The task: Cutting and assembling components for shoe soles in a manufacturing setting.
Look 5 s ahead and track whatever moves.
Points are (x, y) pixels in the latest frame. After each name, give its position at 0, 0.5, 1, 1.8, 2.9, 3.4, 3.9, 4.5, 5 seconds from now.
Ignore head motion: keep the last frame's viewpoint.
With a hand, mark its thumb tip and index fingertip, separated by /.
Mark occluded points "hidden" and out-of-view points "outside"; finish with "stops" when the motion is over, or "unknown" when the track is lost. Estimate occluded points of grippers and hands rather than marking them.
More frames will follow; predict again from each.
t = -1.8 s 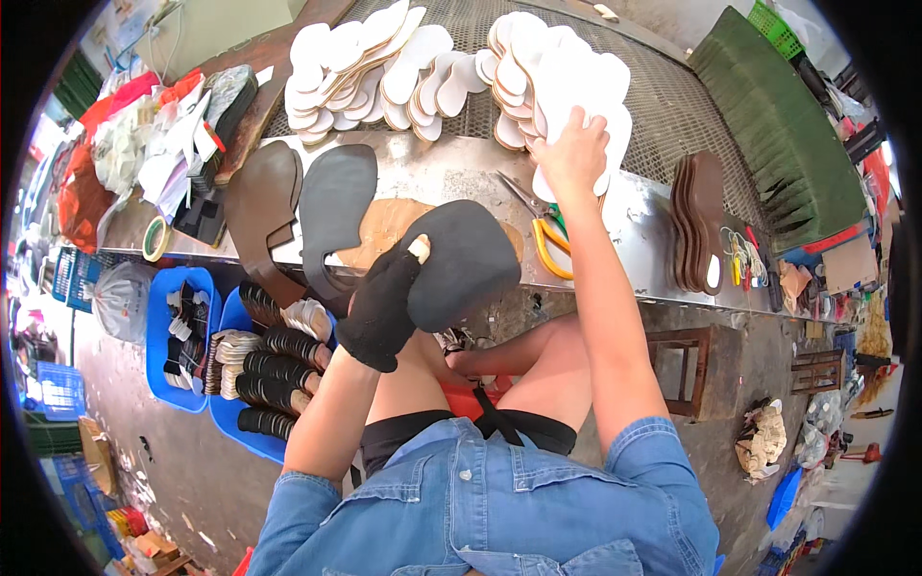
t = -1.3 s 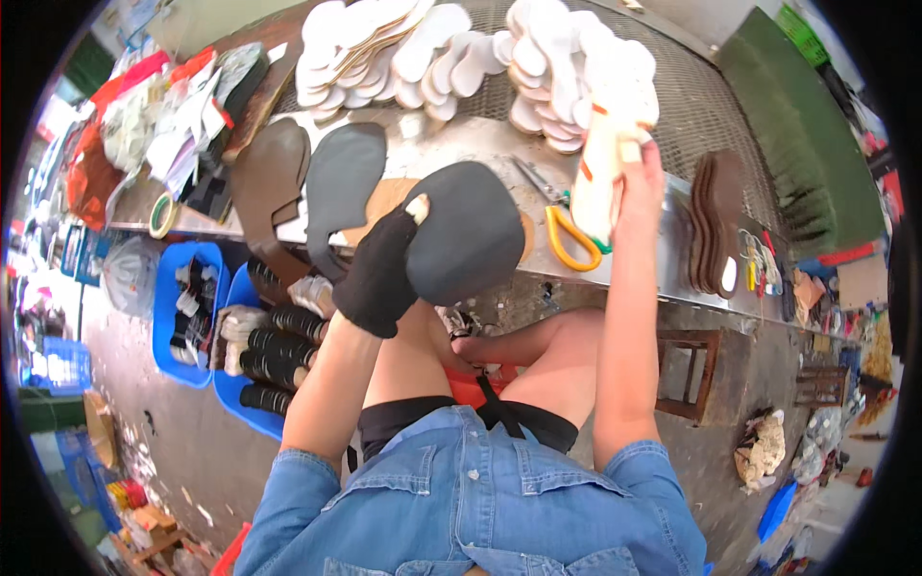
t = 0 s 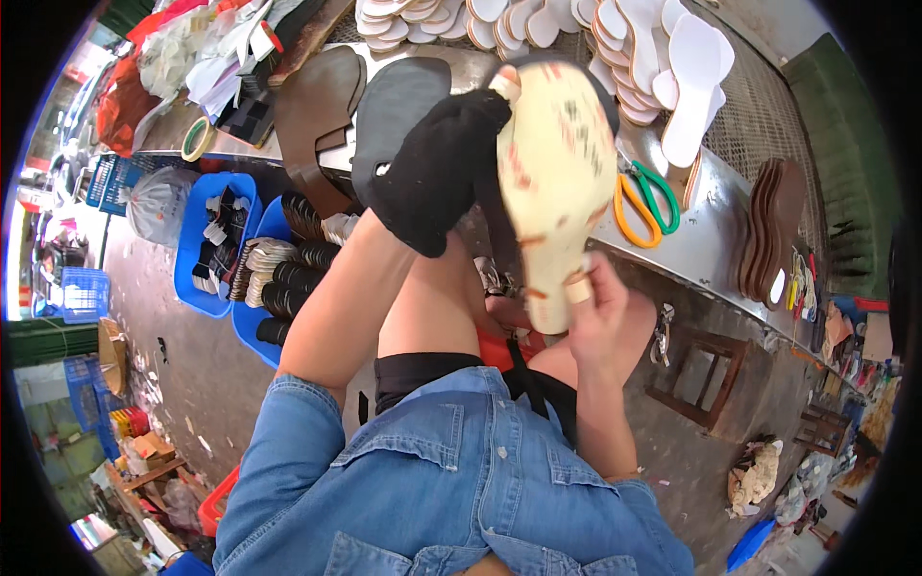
brown leather sole cover with dark gray backing: (494, 202) (506, 139) (502, 155) (548, 200) (568, 180) (654, 204) (647, 210) (576, 243) (621, 155)
cream and white printed insole board: (552, 187) (567, 165) (569, 184) (606, 204) (597, 207) (586, 210) (584, 215) (543, 274) (560, 193)
left hand: (507, 91)/(529, 114) (522, 202)/(544, 181) (543, 219)/(547, 191) (482, 82)/(523, 78) (547, 264)/(528, 242) (558, 158)/(555, 166) (538, 185)/(565, 195) (537, 249)/(546, 209) (550, 205)/(555, 183)
right hand: (574, 267)/(571, 256) (602, 229)/(589, 226) (611, 223)/(605, 186) (621, 235)/(619, 194) (632, 215)/(625, 181) (591, 231)/(598, 192) (597, 231)/(600, 189) (598, 262)/(602, 224) (591, 220)/(613, 220)

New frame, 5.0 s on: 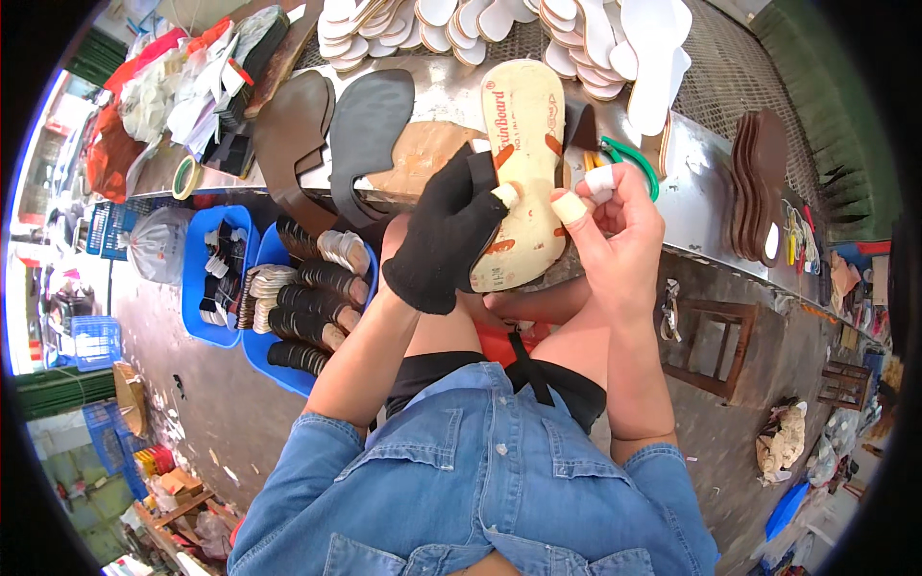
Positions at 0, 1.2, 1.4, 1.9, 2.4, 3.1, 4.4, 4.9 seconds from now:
brown leather sole cover with dark gray backing: (579, 130) (579, 244) (570, 272) (550, 241) (540, 244) (531, 239) (537, 192) (509, 74)
cream and white printed insole board: (524, 176) (542, 204) (539, 201) (529, 207) (519, 211) (514, 218) (530, 162) (500, 119)
left hand: (514, 189)/(519, 167) (538, 212)/(539, 187) (530, 211)/(531, 184) (521, 201)/(534, 174) (516, 199)/(528, 181) (514, 194)/(520, 152) (512, 126)/(529, 77) (477, 115)/(490, 103)
right hand: (559, 198)/(582, 195) (595, 166)/(564, 209) (554, 187)/(545, 190) (558, 207)/(545, 216) (558, 194)/(551, 208) (599, 176)/(609, 144) (648, 155)/(652, 136) (602, 191)/(607, 172)

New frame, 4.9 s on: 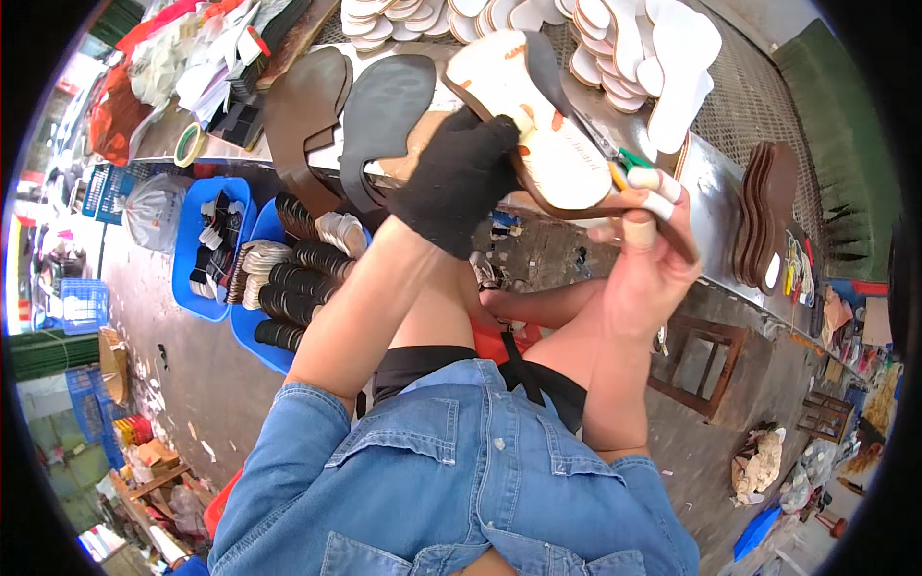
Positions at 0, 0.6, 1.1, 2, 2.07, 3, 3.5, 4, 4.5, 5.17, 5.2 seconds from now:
brown leather sole cover with dark gray backing: (545, 79) (591, 128) (577, 213) (550, 261) (550, 261) (552, 258) (549, 268) (539, 259) (552, 223) (546, 232) (544, 236)
cream and white printed insole board: (527, 122) (532, 159) (552, 170) (561, 154) (563, 154) (573, 148) (565, 159) (541, 239) (553, 210) (547, 218) (545, 223)
left hand: (506, 116)/(518, 105) (518, 186)/(525, 145) (500, 204)/(519, 190) (543, 190)/(543, 181) (544, 188)/(544, 179) (553, 193)/(546, 168) (544, 187)/(546, 172) (552, 176)/(542, 172) (538, 214)/(533, 200) (524, 207)/(521, 203) (523, 209)/(518, 203)
right hand: (624, 209)/(631, 190) (573, 229)/(574, 204) (607, 205)/(615, 191) (606, 165)/(604, 157) (611, 164)/(607, 155) (598, 200)/(606, 199) (577, 196)/(582, 184) (569, 226)/(574, 219) (555, 247)/(571, 193) (543, 218)/(557, 189) (545, 209)/(558, 196)

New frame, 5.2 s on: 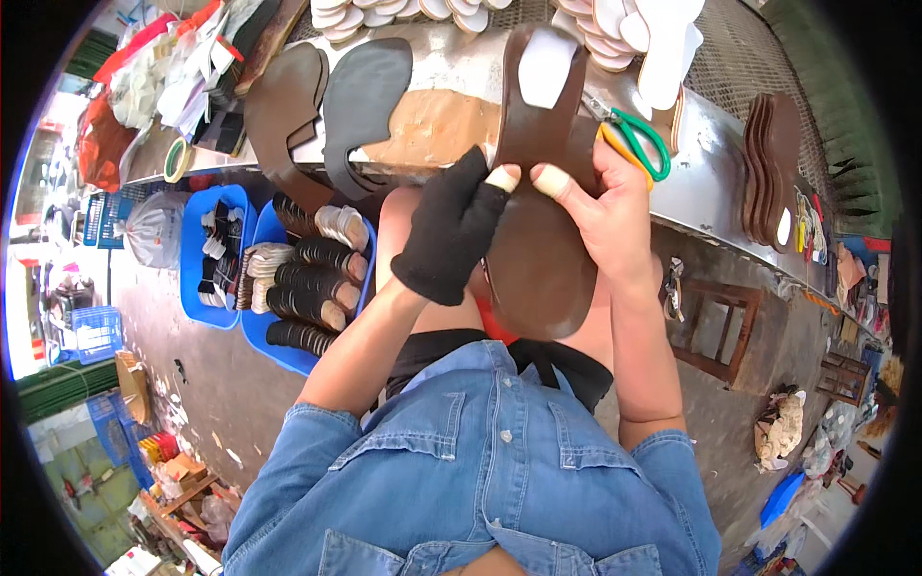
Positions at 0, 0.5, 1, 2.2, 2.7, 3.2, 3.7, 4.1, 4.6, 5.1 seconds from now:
brown leather sole cover with dark gray backing: (542, 202) (457, 281) (415, 246) (343, 244) (369, 285) (375, 274) (369, 253) (370, 223) (384, 217) (394, 213)
cream and white printed insole board: (542, 187) (473, 271) (427, 243) (353, 241) (376, 280) (383, 273) (376, 252) (377, 225) (390, 220) (400, 217)
scissors with yellow and green handles: (617, 128) (617, 128) (617, 128) (618, 141) (559, 293) (555, 306) (553, 305) (560, 297) (565, 299) (616, 169)
left hand: (516, 174)/(511, 169) (507, 238)/(520, 212) (534, 240)/(533, 144) (431, 206)/(448, 158) (440, 215)/(452, 185) (456, 250)/(459, 207) (455, 240)/(460, 199) (459, 278)/(470, 211) (460, 282)/(485, 216) (461, 252)/(513, 217)
right hand: (540, 172)/(553, 159) (604, 136)/(586, 156) (585, 163)/(563, 173) (637, 172)/(645, 156) (563, 326)/(590, 299) (551, 337)/(575, 309) (553, 335)/(570, 309) (557, 329)/(584, 295) (559, 328)/(589, 298) (618, 210)/(639, 197)

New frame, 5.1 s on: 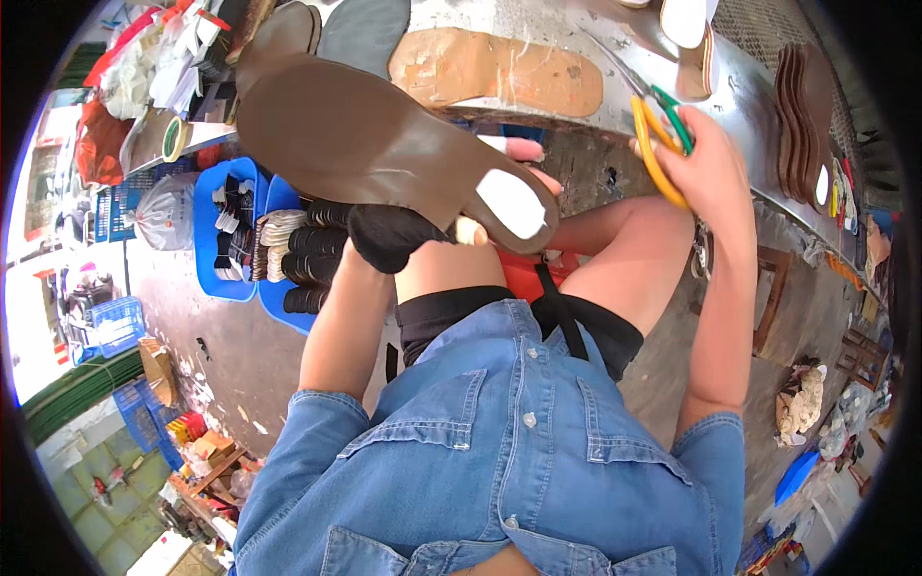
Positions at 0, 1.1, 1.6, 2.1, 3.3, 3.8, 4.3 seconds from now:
brown leather sole cover with dark gray backing: (392, 151) (656, 90) (602, 79) (612, 59) (632, 37) (585, 73) (630, 55)
cream and white printed insole board: (399, 156) (606, 91) (553, 99) (563, 55) (551, 34) (544, 84) (583, 65)
scissors with yellow and green handles: (645, 104) (647, 63) stops
left hand: (472, 189)/(532, 152) (575, 198)/(537, 170) (523, 72)/(537, 71) (561, 85)/(557, 59) (540, 33)/(527, 17) (509, 25)/(547, 33) (575, 107)/(545, 45)
right hand: (650, 149)/(672, 137) (611, 99)/(609, 77) (616, 108)/(587, 101) (607, 123)/(584, 119) (603, 85)/(616, 87) (589, 128)/(569, 101) (575, 90)/(585, 94)

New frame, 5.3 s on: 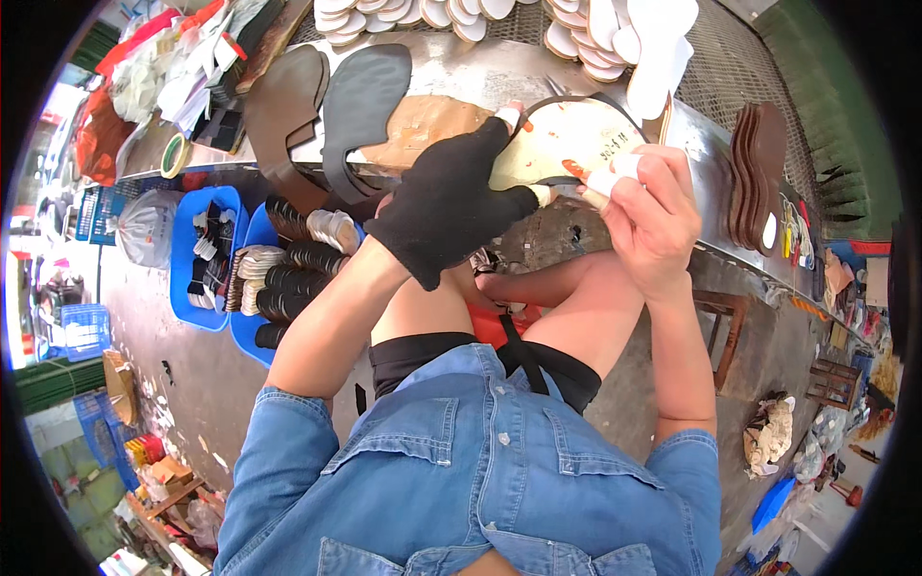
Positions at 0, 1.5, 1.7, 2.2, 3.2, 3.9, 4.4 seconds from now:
brown leather sole cover with dark gray backing: (569, 99) (563, 172) (574, 185) (541, 78) (539, 160) (782, 154) (766, 162)
cream and white printed insole board: (555, 148) (524, 165) (531, 161) (539, 172) (506, 160) (783, 160) (768, 168)
left hand: (534, 198)/(511, 129) (492, 128)/(510, 114) (501, 139)/(512, 114) (528, 168)/(521, 139) (471, 99)/(495, 96) (419, 163)/(437, 164) (327, 99)/(311, 94)
right hand: (598, 193)/(611, 187) (532, 206)/(536, 196) (603, 164)/(581, 160) (576, 140)/(570, 171) (537, 238)/(550, 225) (763, 203)/(797, 206) (689, 241)/(699, 227)

